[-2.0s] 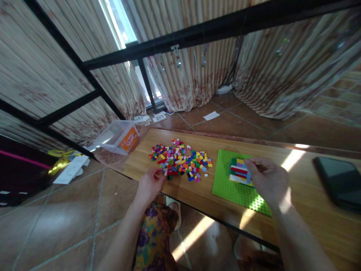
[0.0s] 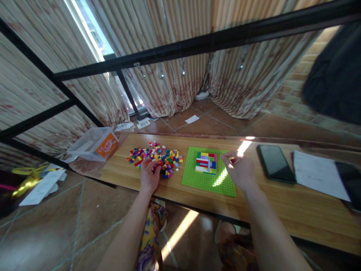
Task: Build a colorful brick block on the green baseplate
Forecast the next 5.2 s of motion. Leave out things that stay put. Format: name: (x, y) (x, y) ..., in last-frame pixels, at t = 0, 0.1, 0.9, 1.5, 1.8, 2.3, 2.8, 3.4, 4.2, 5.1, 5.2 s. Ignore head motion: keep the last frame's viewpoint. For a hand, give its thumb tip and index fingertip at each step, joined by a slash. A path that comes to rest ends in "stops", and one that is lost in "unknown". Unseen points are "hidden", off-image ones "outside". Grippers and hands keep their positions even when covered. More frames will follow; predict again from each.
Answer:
long red brick: hidden hidden hidden hidden hidden hidden hidden hidden hidden (147, 157) (165, 158)
left hand: (159, 166)/(159, 165) (159, 165)/(159, 164) (217, 162)/(214, 162) (194, 163)/(193, 158) (196, 165)/(197, 159) (198, 167)/(199, 162) (198, 167)/(199, 162) (152, 164)/(155, 161) (136, 166)/(138, 165) (148, 157)/(148, 155) (164, 159)/(164, 157)
right hand: (222, 154)/(222, 159) (223, 155)/(222, 159) (213, 168)/(210, 167) (217, 168)/(215, 165) (213, 166)/(214, 164) (213, 164)/(214, 166) (208, 163)/(215, 168) (211, 156)/(215, 160) (205, 156)/(207, 159) (213, 153)/(213, 156) (207, 155)/(207, 156)

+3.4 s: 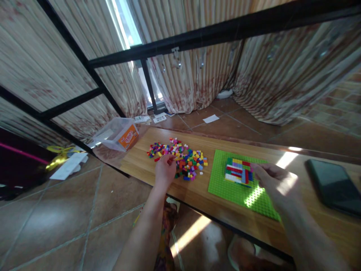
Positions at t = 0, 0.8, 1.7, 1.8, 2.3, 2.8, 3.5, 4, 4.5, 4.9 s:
long red brick: hidden hidden (169, 153) (189, 157) (230, 169) (229, 167) (234, 169) stops
left hand: (174, 162)/(177, 159) (156, 161)/(158, 161) (171, 154)/(170, 152) (189, 158)/(189, 156) (228, 171)/(233, 168) (223, 170)/(227, 165) (226, 168)/(228, 165) (229, 173)/(235, 170) (221, 172)/(224, 161) (175, 156)/(176, 151)
right hand: (250, 165)/(252, 169) (241, 163)/(241, 167) (252, 161)/(251, 164) (245, 162)/(242, 163) (235, 171)/(229, 169) (234, 169)/(230, 170) (241, 167)/(248, 168) (240, 167)/(248, 168) (256, 160)/(255, 163) (242, 161)/(242, 163)

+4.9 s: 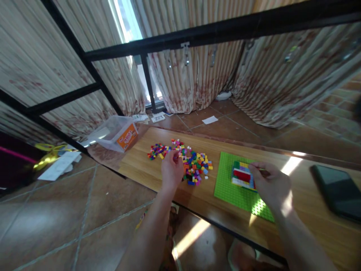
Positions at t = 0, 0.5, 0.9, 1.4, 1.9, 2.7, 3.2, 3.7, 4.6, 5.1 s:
light blue brick: hidden hidden hidden hidden (203, 159) (205, 162) (201, 160) (198, 160) (200, 158) (218, 161)
left hand: (180, 158)/(181, 153) (165, 167)/(165, 164) (165, 165)/(167, 159) (172, 159)/(175, 156) (198, 165)/(195, 161) (207, 166)/(204, 169) (206, 163)/(204, 165) (203, 164)/(202, 166) (198, 158)/(198, 160) (216, 169)/(216, 165)
right hand: (251, 166)/(251, 167) (243, 167)/(242, 168) (243, 167)/(243, 168) (250, 164)/(247, 165) (202, 165)/(201, 161) (208, 161)/(205, 168) (206, 162)/(205, 166) (203, 165)/(202, 164) (209, 164)/(202, 159) (215, 161)/(211, 161)

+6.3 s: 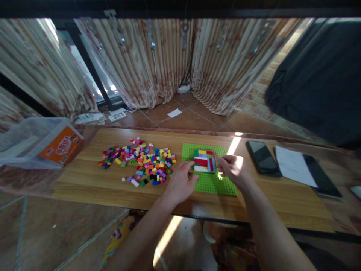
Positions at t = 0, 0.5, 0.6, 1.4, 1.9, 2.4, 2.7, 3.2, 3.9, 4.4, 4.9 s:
left hand: (195, 176)/(196, 165) (197, 178)/(198, 166) (198, 178)/(198, 167) (174, 164)/(175, 159) (160, 164)/(162, 159) (166, 165)/(167, 155) (168, 166)/(167, 159) (168, 167)/(170, 163) (165, 163)/(166, 163) stops
right hand: (214, 158)/(217, 167) (209, 161)/(214, 165) (209, 161)/(215, 166) (208, 155)/(209, 159) (190, 159)/(192, 164) (167, 163)/(168, 164) (167, 164)/(169, 166) (167, 165)/(166, 169) (166, 166)/(166, 166) stops

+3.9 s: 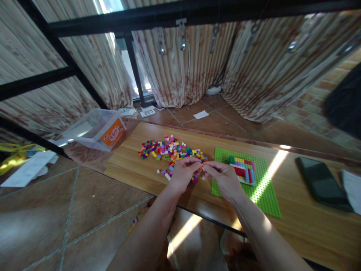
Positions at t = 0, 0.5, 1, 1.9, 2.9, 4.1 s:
small pale pink brick: hidden hidden hidden hidden (210, 161) (217, 164)
left hand: (203, 163)/(203, 163) (202, 162)/(202, 161) (203, 162)/(202, 162) (172, 146)/(170, 146) (214, 166)/(210, 164) (223, 163)/(216, 168)
right hand: (204, 166)/(202, 166) (202, 163)/(200, 163) (204, 164)/(202, 164) (207, 166)/(202, 165) (212, 160)/(210, 160) (220, 167)/(213, 166)

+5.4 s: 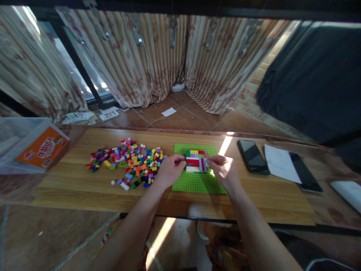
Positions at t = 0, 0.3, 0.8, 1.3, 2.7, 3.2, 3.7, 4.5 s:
left hand: (185, 163)/(187, 161) (188, 166)/(188, 163) (182, 160)/(183, 157) (113, 142)/(118, 143) (121, 146)/(121, 145) (129, 145)/(129, 143) stops
right hand: (207, 161)/(206, 161) (205, 160)/(207, 162) (216, 151)/(214, 157) (169, 169)/(166, 170) (206, 159)/(208, 158) (209, 169)/(206, 168) (205, 167)/(207, 164) (203, 164)/(205, 166)

